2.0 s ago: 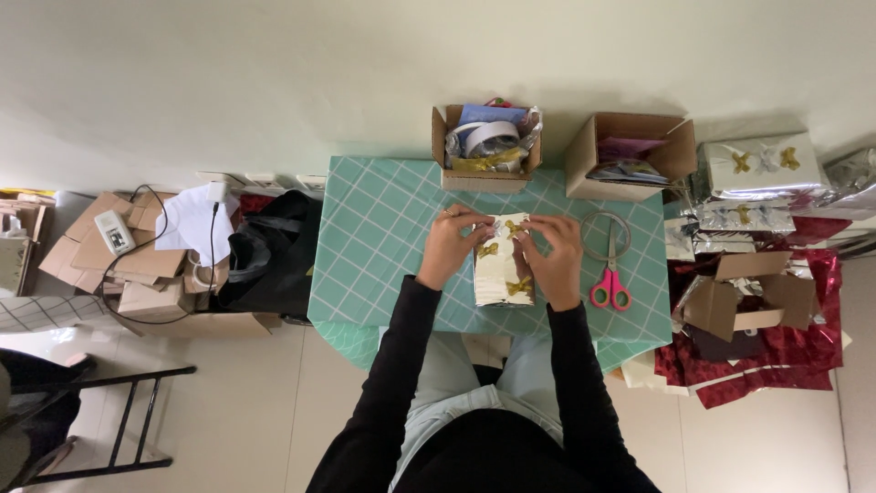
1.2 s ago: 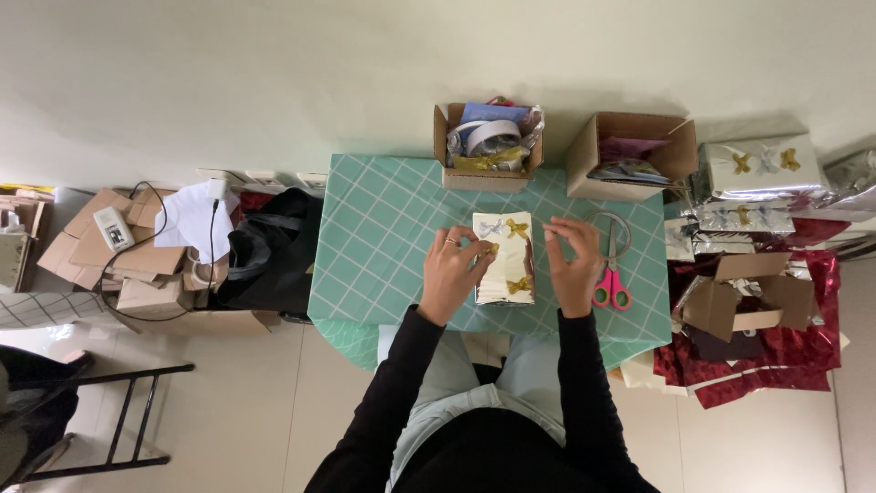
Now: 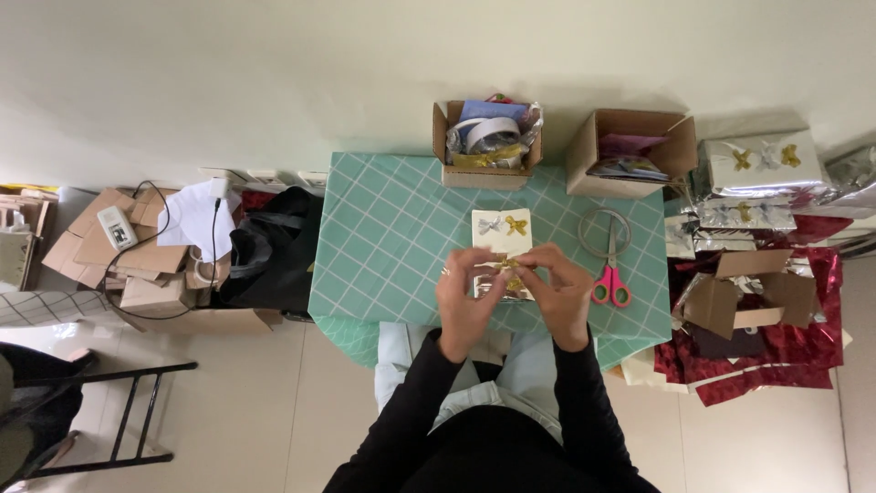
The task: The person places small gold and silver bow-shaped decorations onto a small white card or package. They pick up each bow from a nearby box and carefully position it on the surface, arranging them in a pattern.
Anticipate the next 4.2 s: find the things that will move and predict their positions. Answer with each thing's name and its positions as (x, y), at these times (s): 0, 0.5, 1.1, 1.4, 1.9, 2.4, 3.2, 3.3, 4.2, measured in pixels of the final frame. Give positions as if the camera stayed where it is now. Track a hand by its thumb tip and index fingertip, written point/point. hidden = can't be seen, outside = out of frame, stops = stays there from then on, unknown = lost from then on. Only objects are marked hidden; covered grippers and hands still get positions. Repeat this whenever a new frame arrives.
right hand: (510, 268)/(517, 260) (504, 272)/(511, 263) (517, 270)/(528, 269) (516, 270)/(511, 269) (518, 271)/(509, 270) (510, 272)/(510, 267) (515, 272)/(551, 261) (513, 271)/(549, 261) (507, 261)/(521, 256)

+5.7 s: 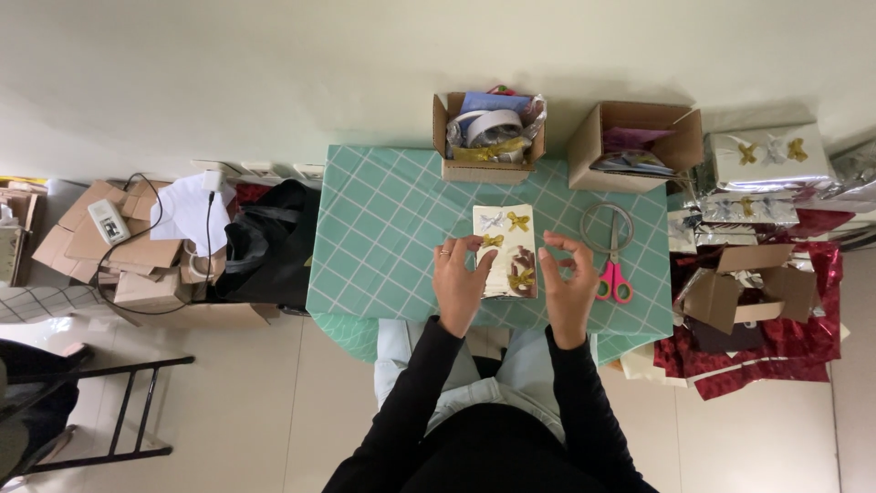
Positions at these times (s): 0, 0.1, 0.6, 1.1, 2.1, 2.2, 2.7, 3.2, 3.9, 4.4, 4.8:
left hand: (496, 255)/(481, 246) (494, 253)/(481, 247) (489, 253)/(482, 251) (488, 254)/(480, 249) (486, 253)/(481, 251) (486, 253)/(482, 251) (486, 254)/(481, 251) (484, 256)/(481, 250) (451, 306)/(448, 296) (414, 298)/(411, 289) (435, 288)/(440, 283)
right hand: (545, 248)/(546, 242) (544, 249)/(545, 243) (542, 250)/(544, 244) (543, 251)/(545, 243) (541, 252)/(545, 244) (542, 251)/(545, 244) (543, 251)/(545, 243) (544, 250)/(545, 243) (497, 154)/(489, 144) (518, 130)/(514, 127) (529, 155)/(528, 142)

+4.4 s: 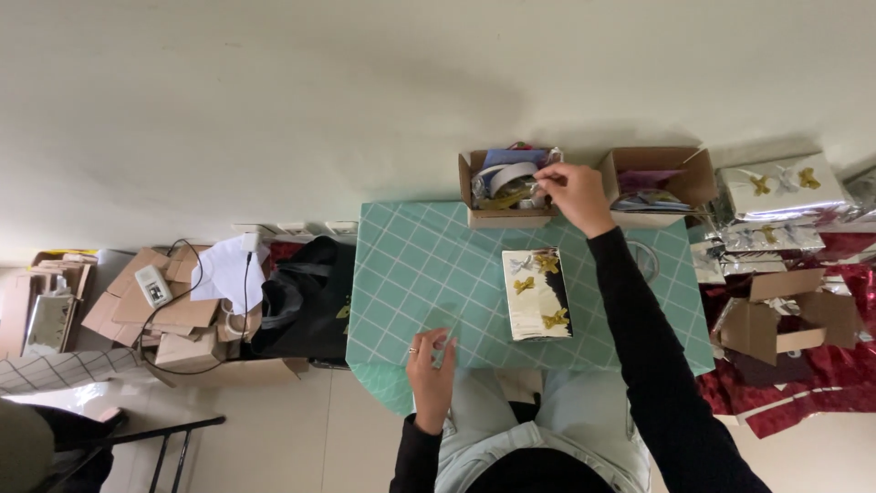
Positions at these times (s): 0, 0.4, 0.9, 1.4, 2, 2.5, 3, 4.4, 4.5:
small silver bow: (538, 188) (544, 201) (570, 289) (602, 328) (602, 339) (604, 369) (595, 349) (579, 326) (577, 328)
left hand: (452, 343)/(449, 334) (474, 332)/(477, 327) (564, 294)/(560, 282) (597, 329)/(601, 330) (594, 345)/(595, 344) (600, 369)/(607, 360) (583, 358)/(580, 349) (581, 338)/(573, 329) (579, 336)/(571, 329)
right hand: (538, 179)/(535, 176) (554, 202)/(552, 190) (578, 294)/(588, 266) (586, 336)/(599, 316) (598, 339)/(609, 315) (608, 358)/(612, 367) (601, 350)/(606, 348) (580, 325)/(580, 321) (581, 328)/(580, 323)

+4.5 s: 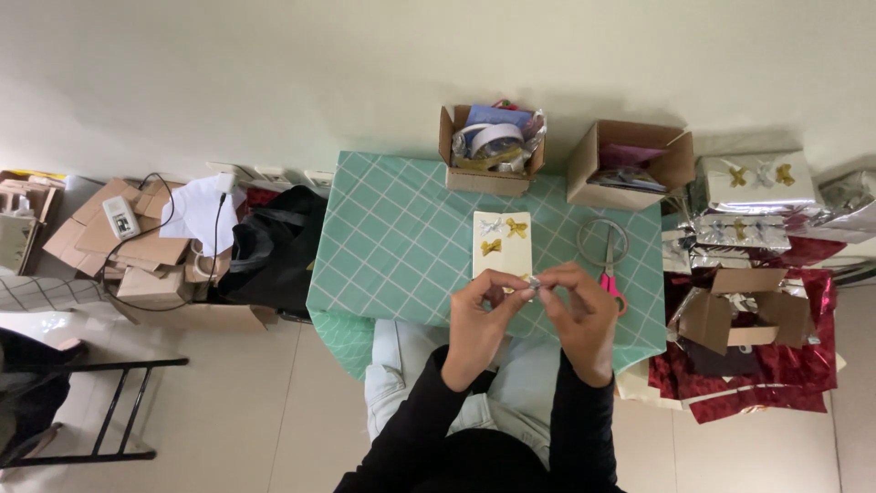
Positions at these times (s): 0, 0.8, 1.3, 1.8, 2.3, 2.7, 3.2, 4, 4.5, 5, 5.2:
left hand: (534, 291)/(528, 283) (518, 286)/(525, 283) (526, 291)/(525, 283) (524, 288)/(527, 288) (531, 295)/(522, 283) (542, 300)/(536, 297) (529, 292)/(528, 295) (525, 290)/(523, 290) (516, 278)/(514, 265) (521, 279)/(522, 284) (518, 277)/(520, 284)

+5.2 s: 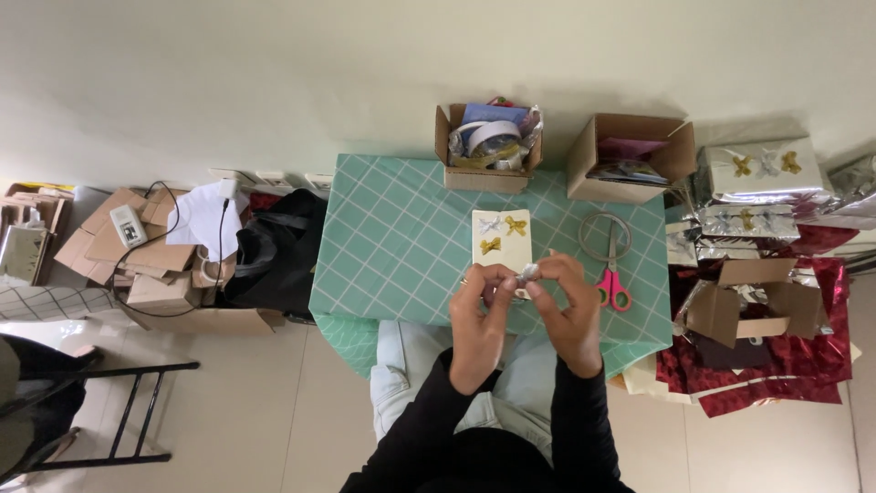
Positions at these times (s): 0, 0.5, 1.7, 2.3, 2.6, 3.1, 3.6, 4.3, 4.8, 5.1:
small silver bow: (527, 275) (531, 275) (554, 269) (548, 264) (547, 266) (548, 269) (548, 275) (539, 261) stops
left hand: (514, 277)/(516, 283) (517, 276)/(517, 281) (543, 273)/(541, 274) (535, 265)/(532, 265) (535, 269)/(529, 269) (538, 271)/(530, 267) (538, 274)/(535, 275) (526, 260)/(523, 260) (541, 265)/(534, 255) (539, 265)/(537, 262)
right hand: (528, 280)/(531, 282) (524, 279)/(532, 282) (548, 271)/(545, 279) (541, 266)/(535, 275) (540, 266)/(534, 278) (539, 269)/(535, 278) (534, 278)/(532, 281) (533, 261)/(540, 266) (539, 262)/(538, 269) (541, 263)/(537, 269)

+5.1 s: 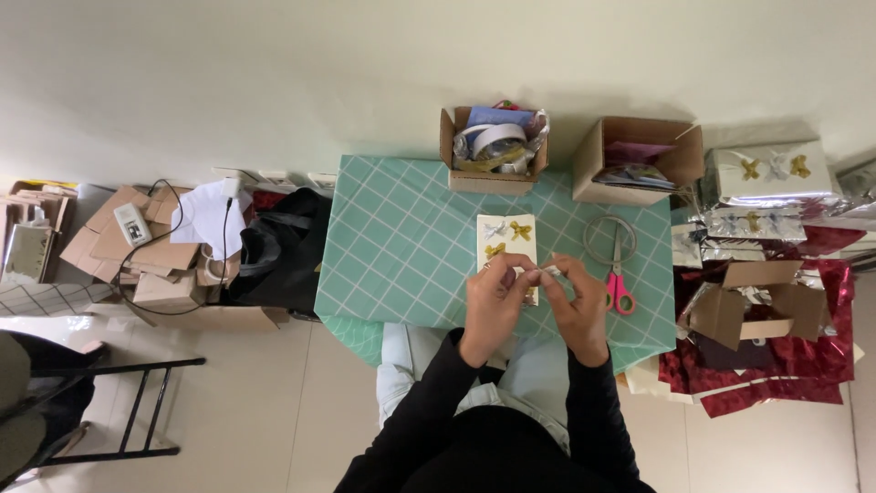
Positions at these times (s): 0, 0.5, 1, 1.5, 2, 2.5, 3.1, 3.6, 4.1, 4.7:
small silver bow: (547, 270) (554, 272) (546, 267) (543, 270) (543, 273) (540, 275) (540, 277) (530, 262) (529, 255) (520, 252)
left hand: (543, 273)/(541, 271) (542, 273)/(533, 282) (537, 271)/(533, 267) (541, 277)/(538, 255) (538, 275)/(535, 273) (530, 275)/(528, 268) (532, 279)/(530, 273) (525, 266)/(518, 254) (484, 253)/(475, 238) (493, 258)/(499, 247)
right hand: (545, 270)/(541, 276) (548, 271)/(545, 279) (545, 269)/(545, 271) (550, 270)/(548, 273) (544, 272)/(542, 275) (539, 274)/(541, 278) (542, 273)/(539, 280) (532, 263)/(532, 259) (535, 252)/(545, 249) (522, 255)/(535, 246)

